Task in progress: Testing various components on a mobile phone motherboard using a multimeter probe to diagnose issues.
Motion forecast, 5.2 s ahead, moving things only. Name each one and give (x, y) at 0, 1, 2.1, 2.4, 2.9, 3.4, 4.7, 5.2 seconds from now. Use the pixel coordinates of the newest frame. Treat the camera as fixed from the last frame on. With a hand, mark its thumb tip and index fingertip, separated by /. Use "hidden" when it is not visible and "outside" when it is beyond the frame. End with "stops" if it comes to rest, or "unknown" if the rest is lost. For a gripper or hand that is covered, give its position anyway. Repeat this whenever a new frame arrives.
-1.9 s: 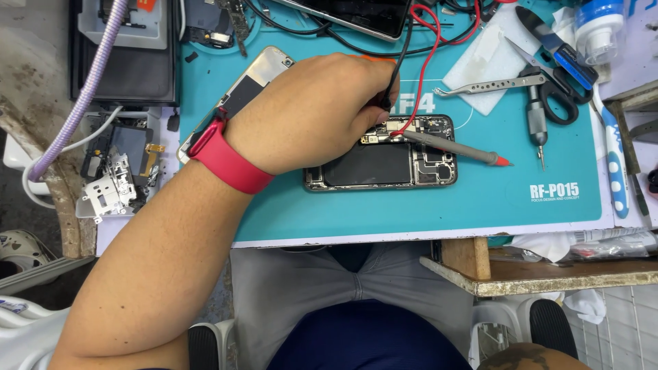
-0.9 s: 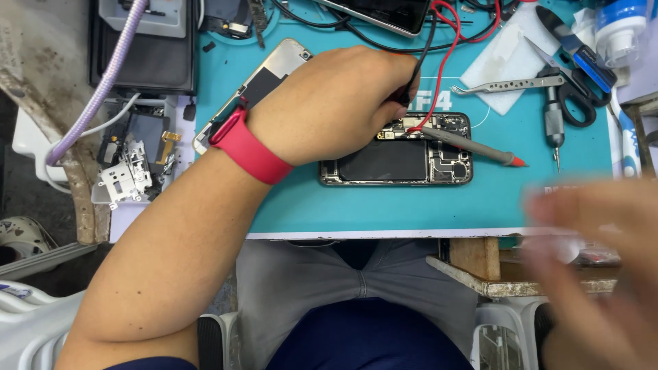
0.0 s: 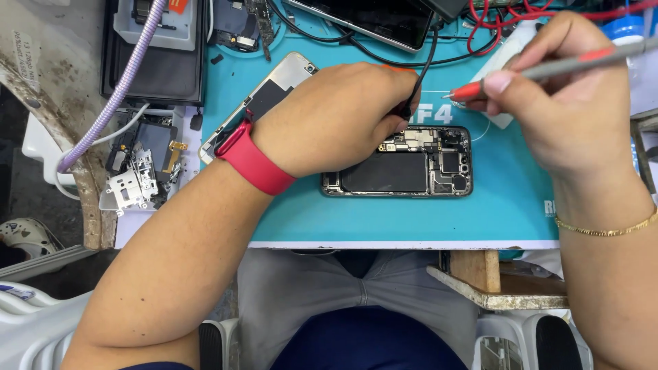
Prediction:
grey and red multimeter probe: (555, 68) (508, 117) stops
right hand: (486, 74)/(522, 68) (450, 127)/(449, 117) (449, 128)/(446, 118) (450, 127)/(447, 119) (450, 127)/(446, 119) (451, 127)/(449, 118) stops

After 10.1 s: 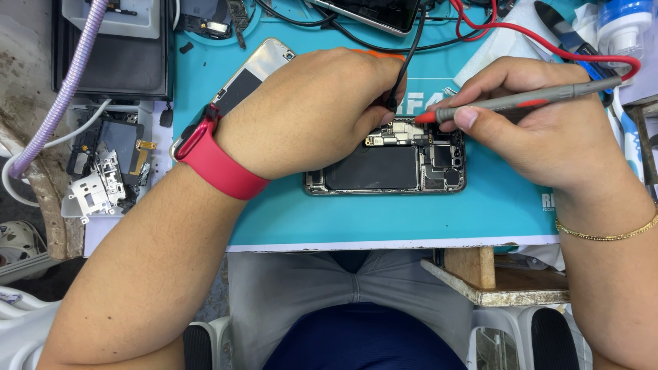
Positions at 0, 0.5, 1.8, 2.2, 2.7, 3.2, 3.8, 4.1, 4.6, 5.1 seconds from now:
grey and red multimeter probe: (516, 100) (518, 99) (521, 92) (523, 90) (523, 89) (515, 105) (505, 111) stops
right hand: (454, 112)/(453, 106) (455, 109)/(457, 105) (457, 102)/(456, 102) (462, 97)/(459, 100) (462, 98)/(459, 101) (450, 118)/(446, 112) (445, 124)/(443, 116) stops

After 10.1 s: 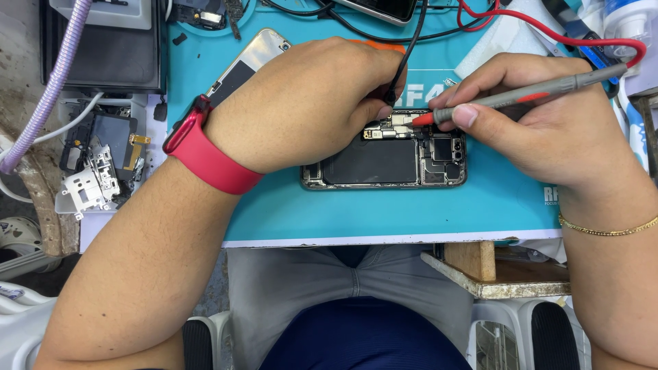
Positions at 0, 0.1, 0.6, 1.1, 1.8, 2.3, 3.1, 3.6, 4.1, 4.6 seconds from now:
grey and red multimeter probe: (518, 96) (518, 95) (519, 95) (520, 94) (535, 89) (511, 106) (507, 108) stops
right hand: (451, 106)/(449, 104) (451, 108)/(449, 105) (452, 107)/(449, 105) (451, 106)/(452, 105) (475, 95)/(463, 86) (446, 118)/(443, 110) stops

